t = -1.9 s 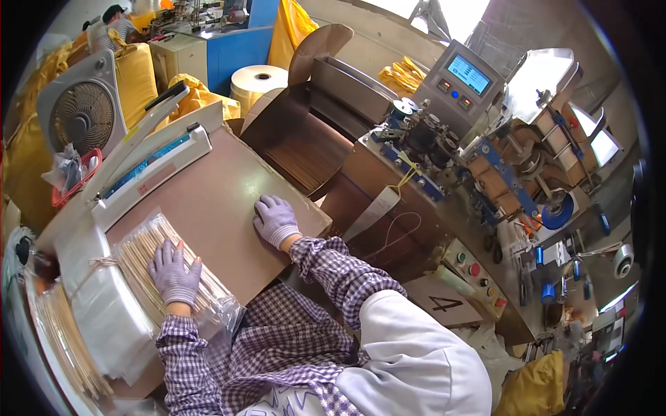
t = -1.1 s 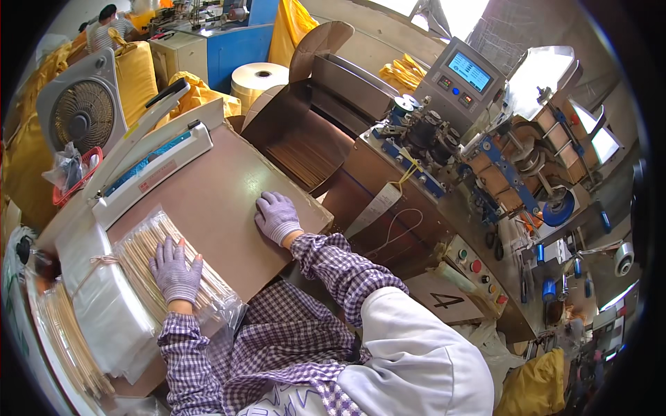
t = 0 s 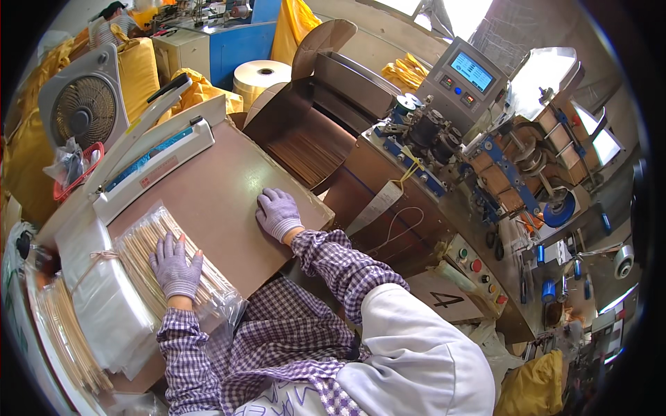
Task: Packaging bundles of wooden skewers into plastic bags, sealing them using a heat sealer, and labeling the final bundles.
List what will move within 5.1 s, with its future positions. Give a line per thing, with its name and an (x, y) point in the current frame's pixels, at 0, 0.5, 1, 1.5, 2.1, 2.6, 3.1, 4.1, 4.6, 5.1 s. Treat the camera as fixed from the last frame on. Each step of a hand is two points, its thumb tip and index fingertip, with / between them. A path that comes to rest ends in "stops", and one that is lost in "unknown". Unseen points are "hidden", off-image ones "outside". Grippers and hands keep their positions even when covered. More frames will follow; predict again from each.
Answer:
clear plastic bag of skewers: (176, 268) (176, 268) (176, 268) (176, 268) (176, 268) (176, 268) (176, 268) (162, 268) (209, 315) (167, 237)
bunch of wrapped wooden skewers: (307, 156) (307, 156) (307, 156) (307, 156) (295, 161) (279, 156) (258, 204) (249, 380) (270, 377) hidden
right hand: (260, 210)/(262, 198) (260, 210)/(263, 198) (260, 210)/(263, 199) (259, 213)/(260, 201) (296, 148)/(308, 136) (276, 145)/(272, 152) (264, 205)/(257, 158) (203, 313)/(202, 318) (267, 331)/(266, 320) (182, 179)/(180, 179)

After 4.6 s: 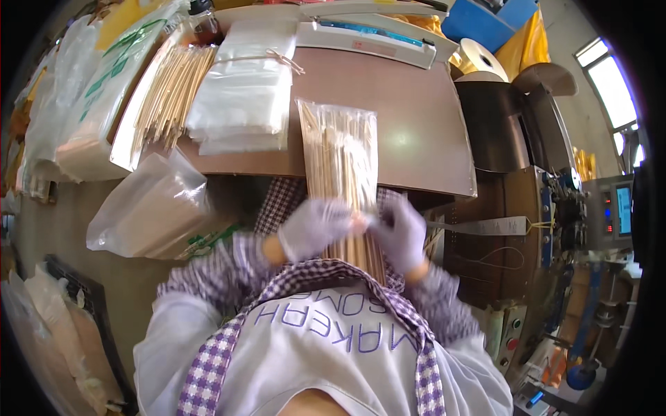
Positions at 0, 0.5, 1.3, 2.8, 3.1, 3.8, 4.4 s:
clear plastic bag of skewers: (339, 164) (372, 84) (376, 84) (374, 73) (375, 77) (123, 158) (103, 227)
heat sealer lever arm: (373, 8) (373, 8) (373, 8) (366, 16) (357, 6) stops
large translucent sack of skewer packs: (154, 208) (154, 208) (154, 208) (154, 208) (154, 208) (154, 208) (113, 258)
left hand: (361, 229)/(364, 229) (334, 23)/(331, 29) (360, 101)/(357, 63) (329, 76)/(330, 79) (353, 79)/(340, 88) (96, 244)/(86, 230) (114, 261)/(120, 268)
right hand: (373, 217)/(383, 208) (426, 61)/(421, 61) (422, 15)/(416, 12) (411, 44)/(415, 18) (390, 59)/(391, 55) (166, 130)/(162, 122) (131, 209)/(115, 188)

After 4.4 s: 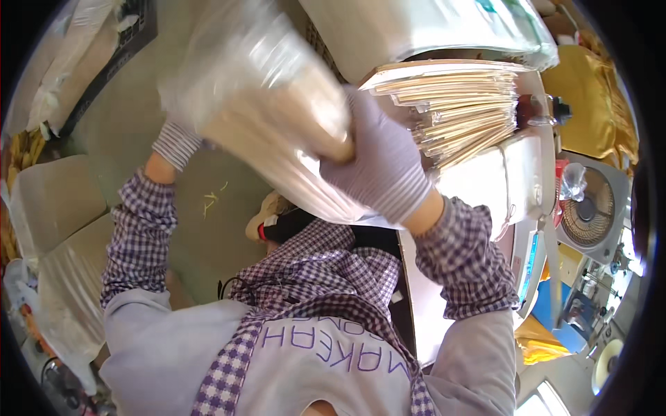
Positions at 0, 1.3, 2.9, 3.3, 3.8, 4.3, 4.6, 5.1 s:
large translucent sack of skewer packs: (213, 73) (273, 177) hidden hidden hidden hidden hidden hidden
left hand: (219, 107)/(216, 120) (186, 157)/(188, 165) unknown
right hand: (331, 155)/(346, 100) (360, 230)/(359, 229) unknown

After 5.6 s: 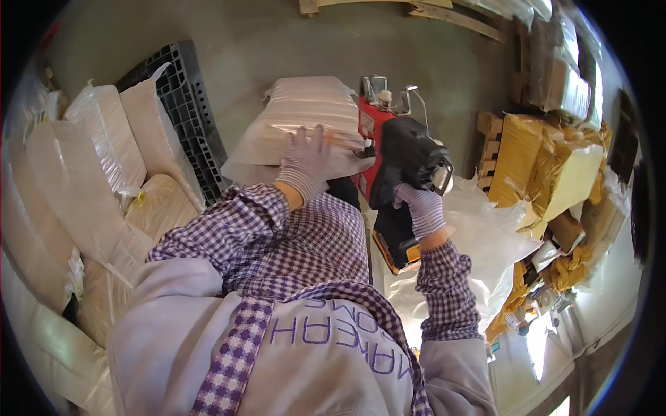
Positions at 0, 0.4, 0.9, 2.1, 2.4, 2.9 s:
large translucent sack of skewer packs: (300, 125) (286, 123) (266, 120) (308, 135) (316, 138) (328, 144)
red and black handheld bag stitcher: (398, 166) (373, 161) (336, 145) (270, 129) (414, 124) (405, 144)
left hand: (327, 159)/(329, 138) (309, 167)/(311, 158) (264, 165)/(268, 154) (265, 136)/(258, 134) (268, 151)/(269, 155) (272, 153)/(266, 158)
right hand: (395, 186)/(396, 188) (370, 178)/(372, 172) (334, 162)/(337, 153) (278, 201)/(273, 199) (403, 132)/(406, 128) (406, 150)/(409, 153)

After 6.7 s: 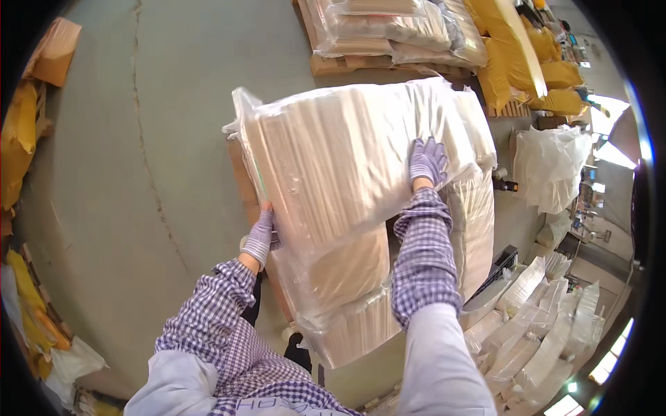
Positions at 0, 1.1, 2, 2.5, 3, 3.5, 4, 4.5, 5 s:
large translucent sack of skewer packs: (349, 156) (366, 110) (366, 110) hidden hidden hidden hidden hidden hidden
bunch of wrapped wooden skewers: hidden hidden hidden hidden hidden hidden hidden (582, 159) (572, 149)
left hand: (265, 198)/(280, 211) (298, 353)/(284, 347) (411, 310)/(404, 301) (511, 245)/(509, 241) (543, 217)/(539, 217) (557, 197)/(555, 195) (562, 184)/(559, 183) (574, 174)/(572, 174) (574, 158)/(572, 153)
right hand: (426, 136)/(440, 135) (330, 382)/(325, 373) (438, 373)/(435, 372) (491, 321)/(488, 320) (545, 254)/(542, 256) (543, 251)/(540, 252) (576, 208)/(575, 207) (585, 195)/(584, 194) (572, 150)/(572, 150)

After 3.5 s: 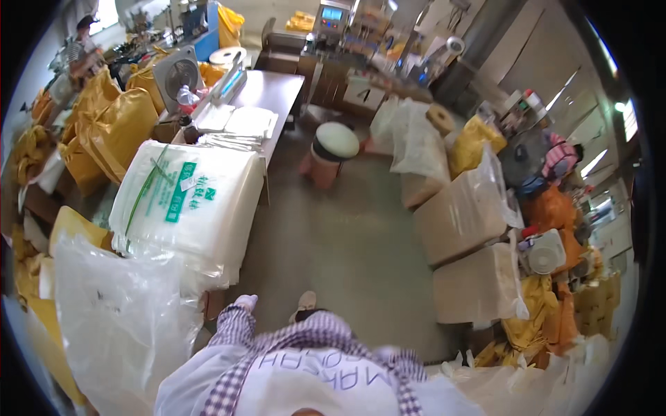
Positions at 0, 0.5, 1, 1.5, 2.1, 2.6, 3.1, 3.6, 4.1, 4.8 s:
bunch of wrapped wooden skewers: hidden hidden (282, 57) (272, 70) (267, 66) (264, 89) (261, 105) (256, 109) (255, 104) (296, 97)
left hand: (253, 295)/(252, 291) (271, 199)/(269, 205) (289, 106)/(289, 114) (280, 76)/(268, 82) (266, 63)/(253, 73) (259, 96)/(246, 103) (253, 99)/(242, 105) (253, 107)/(248, 116) (260, 94)/(249, 103) (299, 97)/(291, 97)
right hand: (368, 356)/(369, 356) (355, 150)/(354, 150) (354, 74)/(353, 77) (277, 69)/(282, 66) (266, 66)/(261, 76) (263, 92)/(260, 85) (262, 92)/(260, 88) (260, 99)/(260, 94) (255, 93)/(249, 97) (286, 81)/(267, 75)

